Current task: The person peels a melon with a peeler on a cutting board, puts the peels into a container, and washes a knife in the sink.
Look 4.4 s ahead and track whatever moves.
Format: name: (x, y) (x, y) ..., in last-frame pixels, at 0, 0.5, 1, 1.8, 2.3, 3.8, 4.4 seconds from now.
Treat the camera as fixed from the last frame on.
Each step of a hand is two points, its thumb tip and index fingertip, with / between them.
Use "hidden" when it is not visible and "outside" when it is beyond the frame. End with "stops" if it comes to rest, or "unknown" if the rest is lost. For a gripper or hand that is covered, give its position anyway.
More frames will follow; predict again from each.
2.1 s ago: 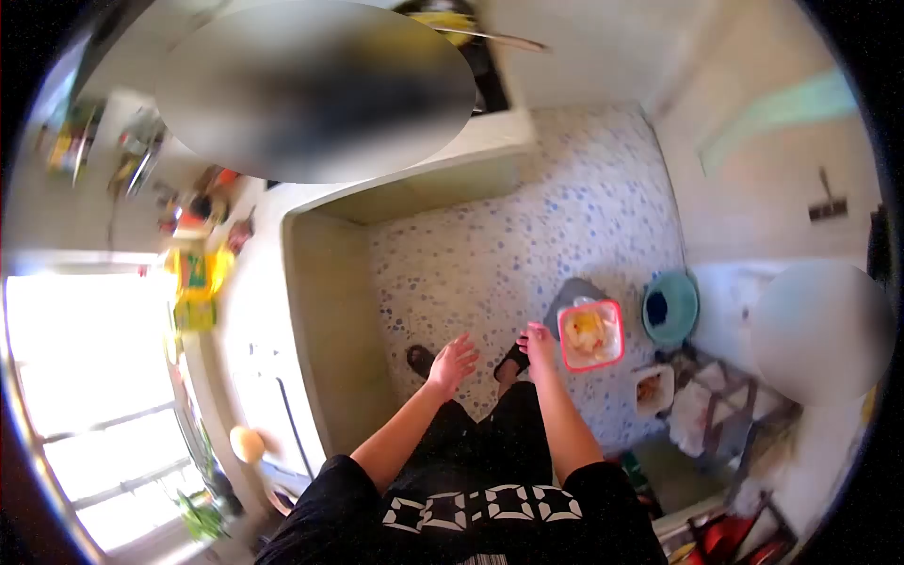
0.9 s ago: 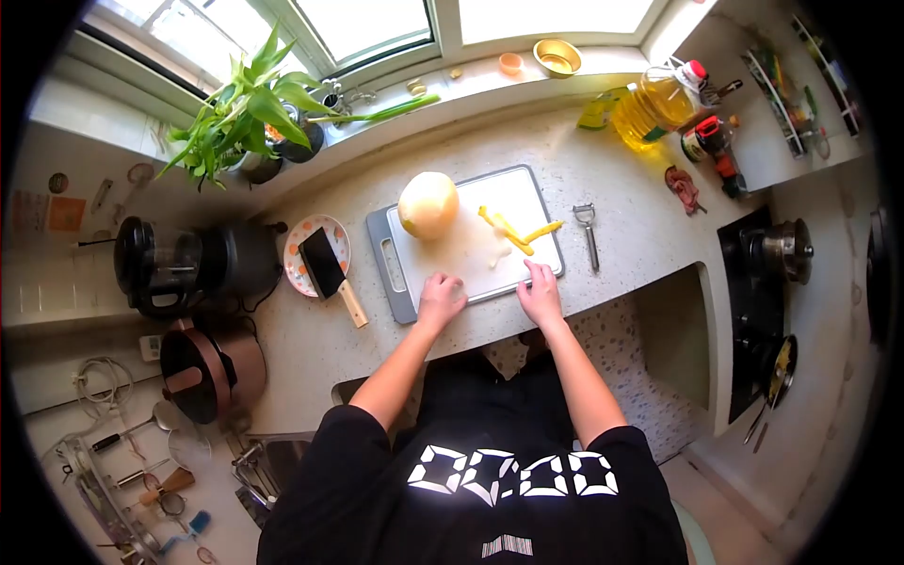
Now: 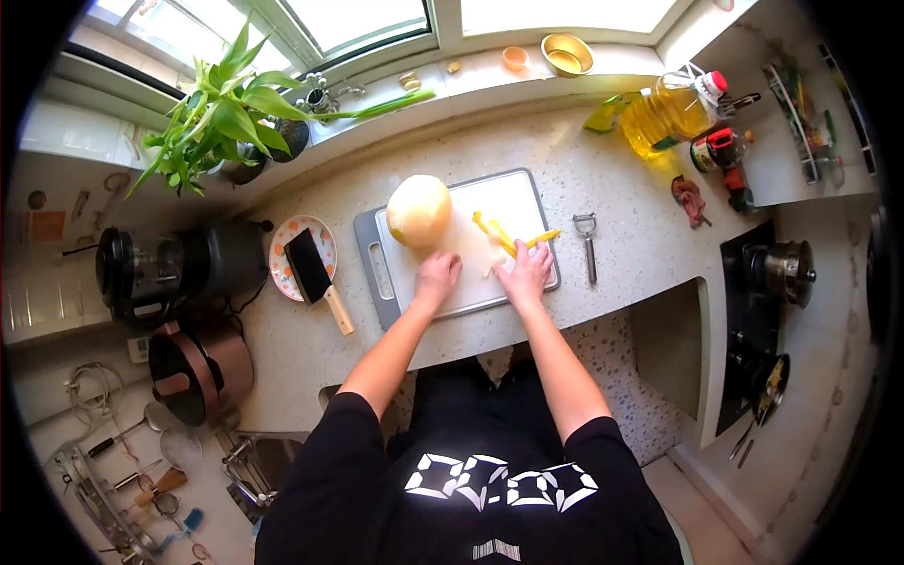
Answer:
bunch of yellow melon peel strips: (508, 239) (501, 239) (503, 243) (539, 278) (610, 385) (591, 508) hidden
left hand: (460, 264)/(458, 263) (490, 240)/(492, 235) (493, 246)/(493, 239) (529, 282)/(533, 269) (610, 383)/(619, 377) (589, 457)/(590, 447) (451, 350)/(439, 323)
right hand: (495, 268)/(520, 238) (502, 260)/(507, 244) (502, 260)/(510, 249) (532, 283)/(542, 268) (600, 387)/(612, 377) (582, 482)/(578, 482) (564, 382)/(560, 386)

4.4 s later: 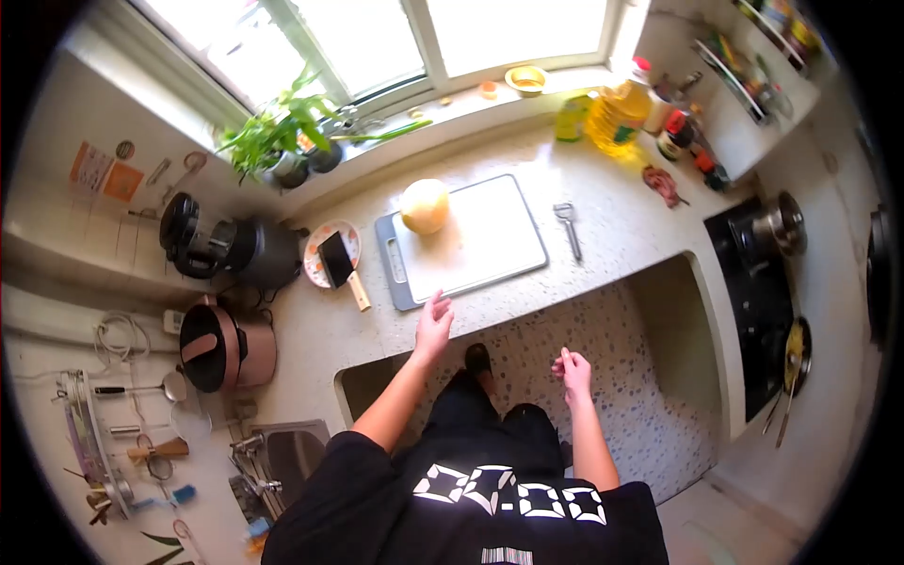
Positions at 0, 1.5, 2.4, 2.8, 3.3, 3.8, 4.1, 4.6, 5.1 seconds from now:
pale yellow melon: (425, 206) (435, 207) (448, 234) (449, 233) (448, 232) stops
metal Y-shaped peeler: (569, 229) (567, 221) (498, 231) (470, 222) (467, 224) (503, 224) (463, 226) (479, 223) (462, 228)
left hand: (450, 310)/(441, 290) (438, 196)/(431, 182) (460, 246)/(443, 204) (457, 239)/(441, 202) stops
right hand: (563, 350)/(560, 357) (569, 234)/(576, 226) (502, 229)/(507, 235) (469, 217)/(488, 221) (465, 220)/(488, 221) (499, 221)/(518, 225) (461, 220)/(477, 228) (476, 218)/(494, 224) (463, 220)/(474, 229)

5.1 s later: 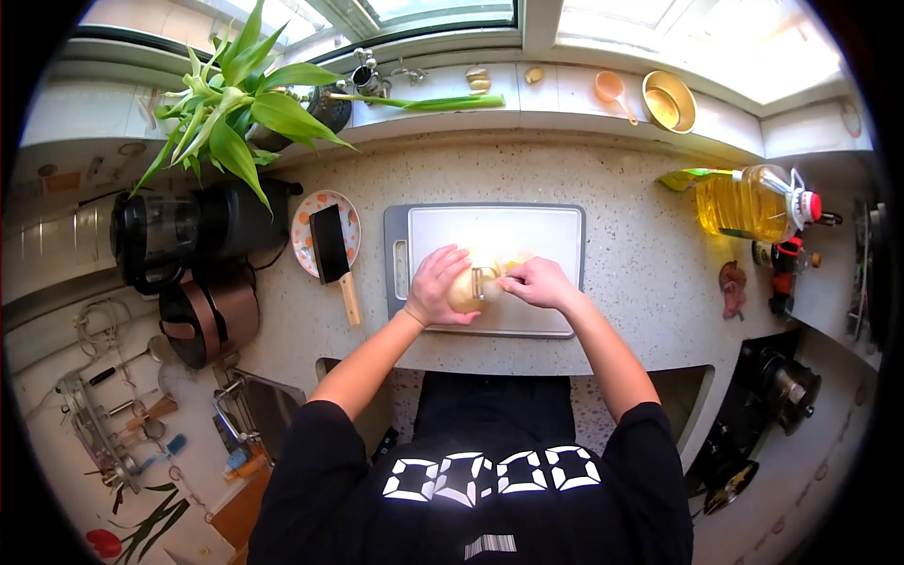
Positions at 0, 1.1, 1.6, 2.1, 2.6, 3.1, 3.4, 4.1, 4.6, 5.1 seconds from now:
pale yellow melon: (465, 282) (471, 279) (468, 267) (471, 260) (470, 262) (458, 274) (459, 275) (455, 276) stops
metal Y-shaped peeler: (493, 282) (532, 279) (544, 285) (544, 280) (513, 273) (503, 289) (494, 291) (526, 281) (485, 281) (514, 273)
left hand: (477, 308)/(470, 260) (475, 306)/(469, 259) (466, 289)/(486, 243) (477, 269)/(478, 240) (486, 250)/(486, 228) (467, 274)/(470, 252) (462, 268)/(466, 250) (455, 274)/(461, 254) (445, 271)/(454, 249) (436, 270)/(448, 250)
right hand: (497, 284)/(507, 286) (536, 282)/(558, 286) (534, 287)/(566, 302) (541, 284)/(546, 283) (519, 267)/(498, 267) (502, 296)/(501, 286) (490, 298)/(511, 300) (527, 286)/(543, 289) (483, 284)/(509, 285) (512, 275)/(528, 282)

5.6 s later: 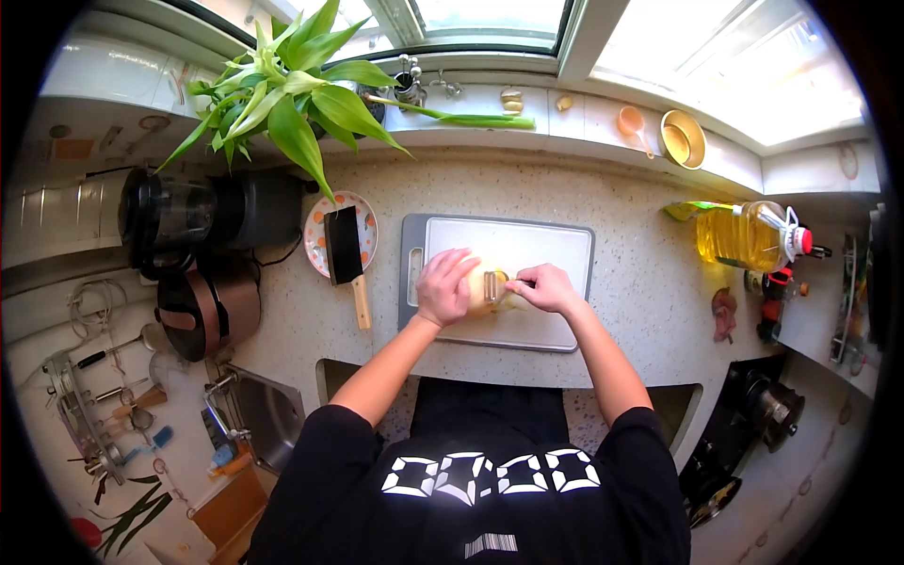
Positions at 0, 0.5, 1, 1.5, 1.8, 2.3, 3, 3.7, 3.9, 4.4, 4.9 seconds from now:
metal Y-shaped peeler: (506, 285) (517, 305) (514, 308) (493, 310) (508, 306) (489, 310) (525, 305) (544, 301) (509, 290) (536, 301) (513, 280)
right hand: (505, 286)/(524, 293) (518, 310)/(535, 313) (512, 314)/(534, 316) (493, 315)/(516, 313) (505, 313)/(527, 312) (490, 320)/(513, 316) (523, 310)/(541, 316) (543, 304)/(561, 315) (507, 292)/(524, 304) (535, 306)/(551, 314) (510, 281)/(523, 304)

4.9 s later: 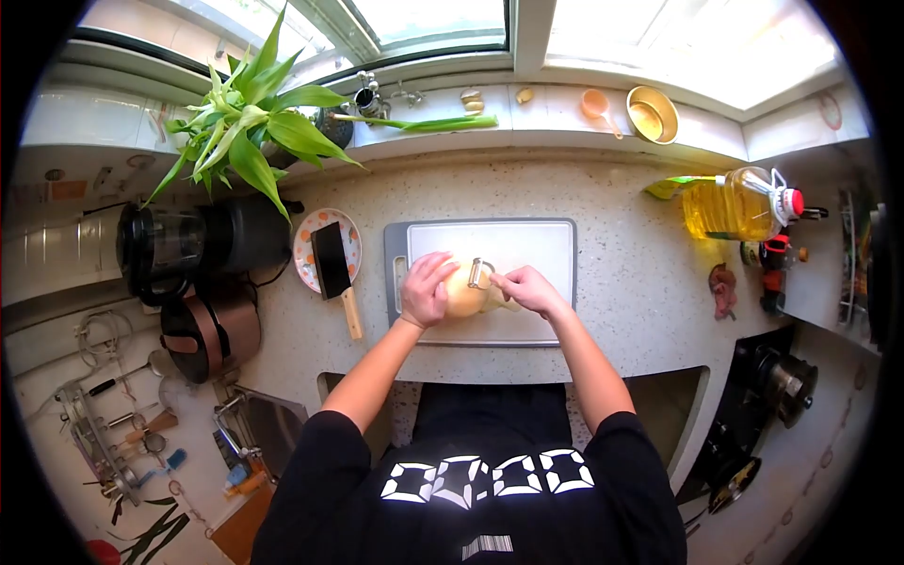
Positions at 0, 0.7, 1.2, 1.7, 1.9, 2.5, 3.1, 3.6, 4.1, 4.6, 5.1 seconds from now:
metal Y-shaped peeler: (493, 278) (511, 306) (499, 272) (491, 278) (492, 281) (482, 300) (530, 294) (492, 299) (477, 311) (523, 304) (534, 265)
left hand: (442, 282)/(455, 264) (464, 294)/(454, 261) (463, 273)/(455, 244) (447, 260)/(446, 242) (448, 260)/(452, 248) (452, 257)/(459, 248) (451, 270)/(458, 257) (455, 271)/(463, 257) (452, 269)/(459, 255) (454, 276)/(462, 262) (450, 261)/(459, 251)
right hand: (489, 279)/(506, 301) (511, 309)/(523, 312) (489, 284)/(492, 267) (468, 293)/(482, 272) (466, 301)/(480, 281) (481, 305)/(495, 302) (527, 297)/(539, 298) (494, 301)/(509, 299) (481, 315)/(495, 307) (525, 312)/(541, 305) (536, 271)/(550, 267)

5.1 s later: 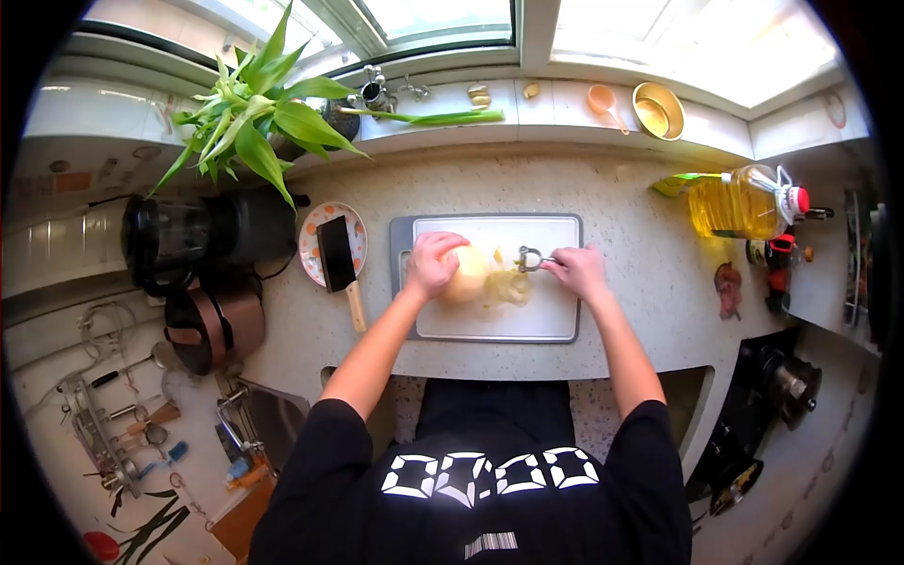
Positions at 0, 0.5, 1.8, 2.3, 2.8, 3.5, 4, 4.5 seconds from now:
metal Y-shaped peeler: (540, 260) (495, 284) (493, 274) (501, 278) (493, 284) (496, 284) (540, 280) (535, 300)
left hand: (455, 255)/(464, 244) (463, 243)/(467, 240) (466, 243)/(467, 231) (467, 252)/(469, 241) (457, 256)/(461, 243) (454, 263)/(461, 247) (461, 258)/(461, 241) (491, 299)/(490, 281)
right hand: (541, 266)/(556, 262) (500, 289)/(484, 295) (492, 279)/(501, 279) (497, 281)/(506, 281) (490, 290)/(501, 289) (496, 287)/(506, 286) (539, 284)/(554, 281) (544, 309)/(545, 307)

